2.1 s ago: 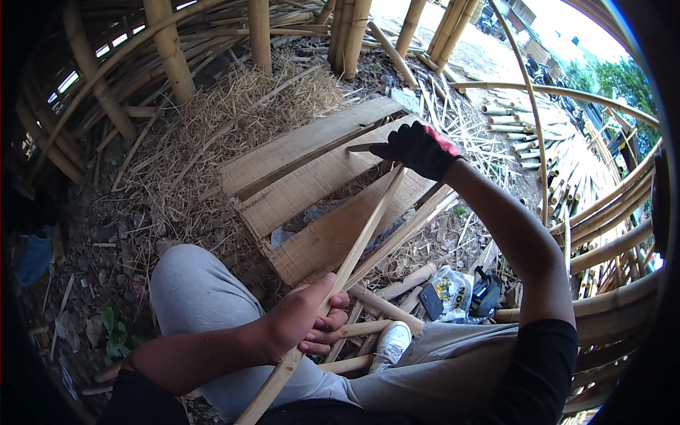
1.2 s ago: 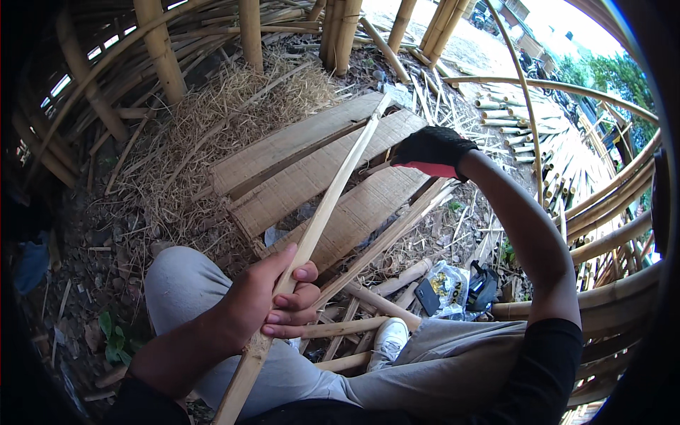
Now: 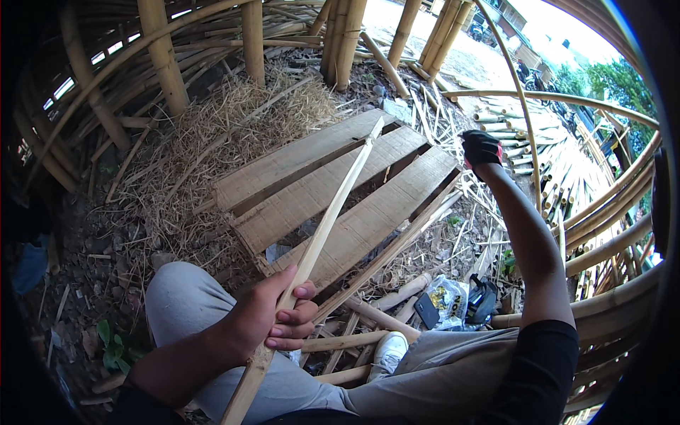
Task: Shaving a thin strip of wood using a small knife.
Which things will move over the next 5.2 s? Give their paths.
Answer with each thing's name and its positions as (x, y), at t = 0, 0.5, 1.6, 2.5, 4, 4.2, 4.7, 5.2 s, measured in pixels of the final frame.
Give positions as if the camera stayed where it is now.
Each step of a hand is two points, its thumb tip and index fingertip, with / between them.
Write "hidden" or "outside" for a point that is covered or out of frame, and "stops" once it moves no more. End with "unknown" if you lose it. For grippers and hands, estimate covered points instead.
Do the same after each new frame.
long thin bamboo strip: (310, 256) (360, 289) (366, 297) (384, 257) (386, 261) (388, 262) (390, 268) (409, 251)
small knife with pink handle: (408, 182) (386, 251) (421, 192) (401, 212) (384, 249) (406, 215) (381, 240) (442, 168)
left hand: (296, 262)/(298, 297) (347, 290)/(349, 322) (354, 300)/(352, 332) (361, 272)/(361, 305) (367, 275)/(367, 309) (368, 277)/(369, 311) (376, 274)/(375, 310) (378, 263)/(382, 310)
right hand: (470, 138)/(467, 137) (404, 259)/(405, 254) (428, 204)/(430, 203) (408, 210)/(419, 236) (402, 251)/(397, 256) (413, 221)/(409, 246) (392, 254)/(395, 239) (441, 181)/(439, 184)

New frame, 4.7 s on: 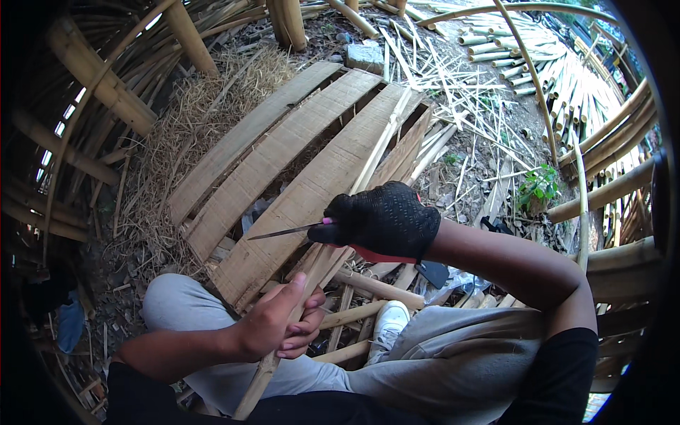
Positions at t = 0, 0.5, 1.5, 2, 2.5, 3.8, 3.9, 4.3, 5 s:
long thin bamboo strip: (322, 260) (343, 236) (335, 202) (329, 201) (328, 209) (322, 211) stops
small knife with pink handle: (313, 225) (390, 112) (404, 117) (401, 125) (406, 123) (387, 140) (398, 135) (411, 118) (424, 120)
left hand: (302, 272)/(309, 310) (302, 258)/(317, 310) (279, 259)/(275, 297) (277, 253)/(271, 292) (278, 259)/(274, 298) (275, 262)/(270, 300) (274, 262)/(270, 300) (273, 261)/(269, 295) (271, 261)/(271, 301)
right hand: (327, 241)/(335, 218) (388, 130)/(394, 132) (408, 121)/(413, 150) (404, 130)/(413, 159) (406, 136)/(414, 162) (398, 147)/(398, 172) (385, 170)/(393, 195) (395, 155)/(401, 177) (389, 159)/(395, 183)

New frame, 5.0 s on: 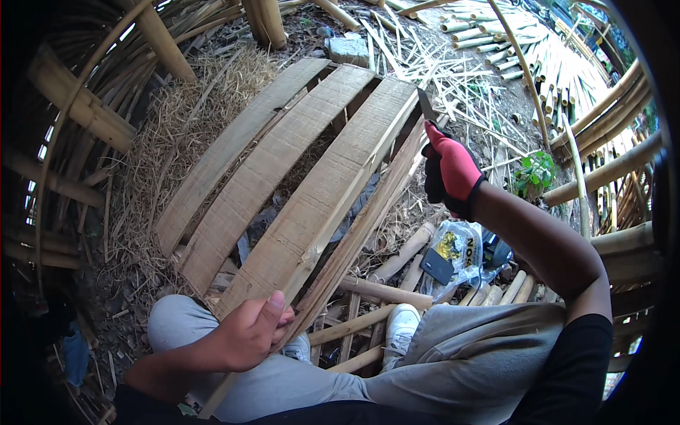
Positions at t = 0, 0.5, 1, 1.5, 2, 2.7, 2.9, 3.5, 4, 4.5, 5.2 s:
long thin bamboo strip: (328, 231) (326, 232) (321, 238) (323, 232) (322, 235) (319, 234) (317, 236) (334, 236) (330, 232) (331, 227) (319, 219)
small knife with pink handle: (430, 118) (373, 177) (369, 172) (412, 126) (360, 180) (402, 136) (362, 173) (394, 148) (381, 134) (389, 127) (366, 124)
left hand: (278, 291)/(285, 332) (281, 294)/(283, 335) (279, 302)/(281, 343) (278, 299)/(279, 330) (282, 299)/(282, 332) (279, 297)/(281, 331) (276, 296)/(280, 331) (292, 305)/(311, 332) (288, 296)/(292, 327) (290, 291)/(292, 322) (284, 275)/(288, 310)
right hand: (395, 163)/(402, 189) (400, 156)/(406, 184) (380, 182)/(405, 209) (393, 158)/(405, 187) (366, 184)/(393, 216) (384, 181)/(406, 198) (376, 185)/(393, 213) (407, 158)/(405, 173) (385, 148)/(395, 140) (400, 129)/(413, 133) (377, 125)/(392, 131)

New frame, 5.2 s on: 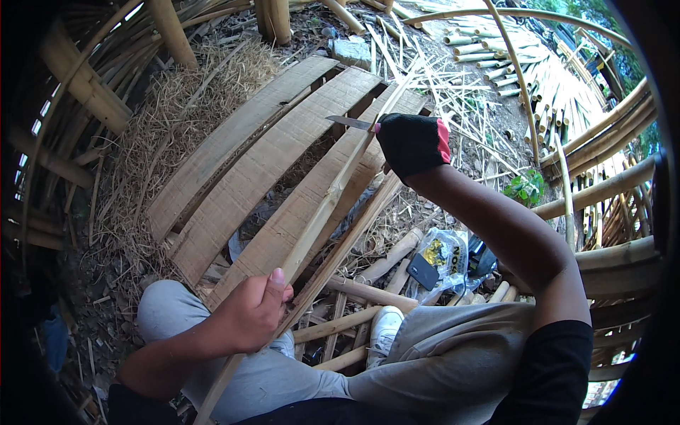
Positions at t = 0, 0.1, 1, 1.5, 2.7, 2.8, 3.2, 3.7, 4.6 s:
long thin bamboo strip: (321, 215) (322, 216) (331, 218) (323, 211) (323, 240) (327, 241) (321, 237) (317, 236) (308, 235)
small knife with pink handle: (370, 127) (372, 129) (396, 120) (377, 136) (390, 139) (362, 178) (362, 183) (368, 173) (346, 175)
left hand: (283, 268)/(282, 304) (284, 271)/(286, 308) (287, 277)/(291, 319) (266, 300)/(267, 327) (271, 362)/(278, 385) (274, 360)/(279, 383) (267, 354)/(271, 378) unknown
right hand: (381, 130)/(394, 137) (377, 136)/(390, 142) (399, 126)/(406, 144) (384, 134)/(403, 164) (376, 161)/(390, 194) (370, 177)/(383, 214) (381, 178)/(395, 203) (388, 156)/(396, 188) (361, 188)/(364, 210)

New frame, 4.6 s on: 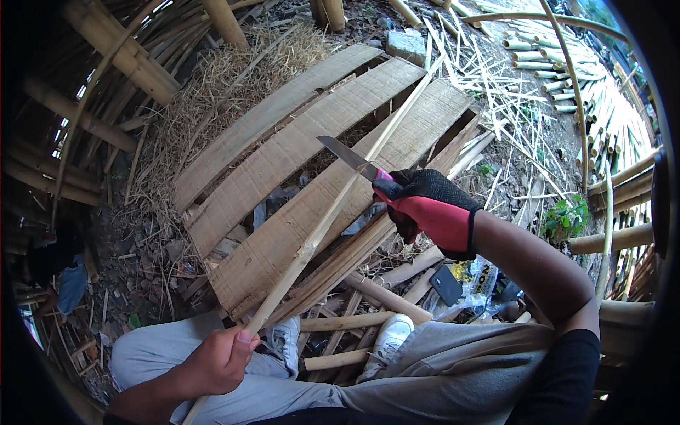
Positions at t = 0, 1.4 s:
small knife with pink handle: (370, 171) (386, 141)
left hand: (250, 332)/(254, 354) (257, 329)/(270, 350)
right hand: (383, 188)/(385, 211) (383, 160)/(400, 180)

